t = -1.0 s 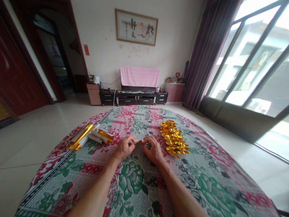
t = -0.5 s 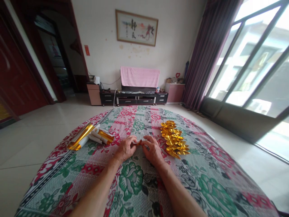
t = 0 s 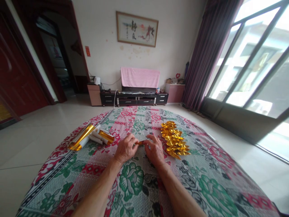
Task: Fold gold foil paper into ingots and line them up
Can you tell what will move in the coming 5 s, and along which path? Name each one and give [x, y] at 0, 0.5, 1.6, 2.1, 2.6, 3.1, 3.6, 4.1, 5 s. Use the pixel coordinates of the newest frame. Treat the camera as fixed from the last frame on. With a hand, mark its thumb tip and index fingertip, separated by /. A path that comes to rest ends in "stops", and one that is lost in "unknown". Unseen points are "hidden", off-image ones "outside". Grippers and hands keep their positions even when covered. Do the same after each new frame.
left hand: [137, 144]/[139, 142] [136, 143]/[139, 145] [137, 145]/[138, 150] [137, 145]/[137, 147] stops
right hand: [146, 144]/[143, 143] [145, 146]/[142, 145] [145, 148]/[143, 150] [145, 147]/[144, 150] stops

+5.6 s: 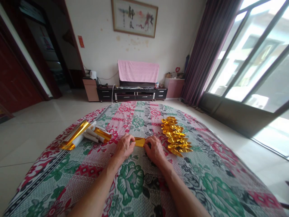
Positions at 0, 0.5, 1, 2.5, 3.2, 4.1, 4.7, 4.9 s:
gold foil paper sheet with white backing: [140, 142] [139, 142] [138, 141] [138, 142] [141, 141] [140, 138] [142, 136] [142, 136]
left hand: [133, 142]/[134, 142] [133, 142]/[137, 144] [132, 141]/[136, 144] [130, 144]/[134, 137] [131, 140]/[135, 139] [131, 140]/[135, 137] [130, 138]/[132, 129] [133, 138]/[135, 131]
right hand: [146, 144]/[145, 145] [145, 144]/[141, 146] [141, 143]/[141, 146] [144, 145]/[143, 144] [151, 136]/[149, 135] [150, 134]/[147, 131] [145, 140]/[146, 130] [143, 139]/[144, 130]

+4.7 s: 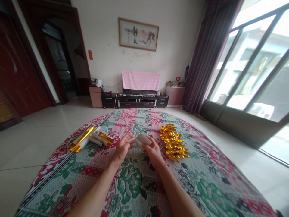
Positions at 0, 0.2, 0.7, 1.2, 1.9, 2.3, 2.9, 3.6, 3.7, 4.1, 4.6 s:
gold foil paper sheet with white backing: [141, 141] [141, 141] [136, 145] [136, 145] [137, 146] [136, 147] [137, 148] [138, 146] [138, 148] [139, 144] [138, 143]
left hand: [131, 143]/[133, 134] [134, 142]/[135, 136] [137, 142]/[136, 143] [136, 142]/[136, 144] [136, 142]/[136, 145] [136, 142]/[136, 145] [137, 144]/[137, 145] [138, 144]/[137, 143] [138, 145]/[138, 144] [140, 146]/[140, 140] [136, 144]/[135, 135]
right hand: [144, 144]/[145, 136] [142, 144]/[144, 135] [141, 142]/[141, 143] [141, 143]/[140, 145] [144, 142]/[141, 142] [140, 144]/[138, 142] [140, 145]/[139, 141] [140, 144]/[140, 141] [140, 145]/[139, 141] [143, 141]/[142, 141] [144, 143]/[144, 139]

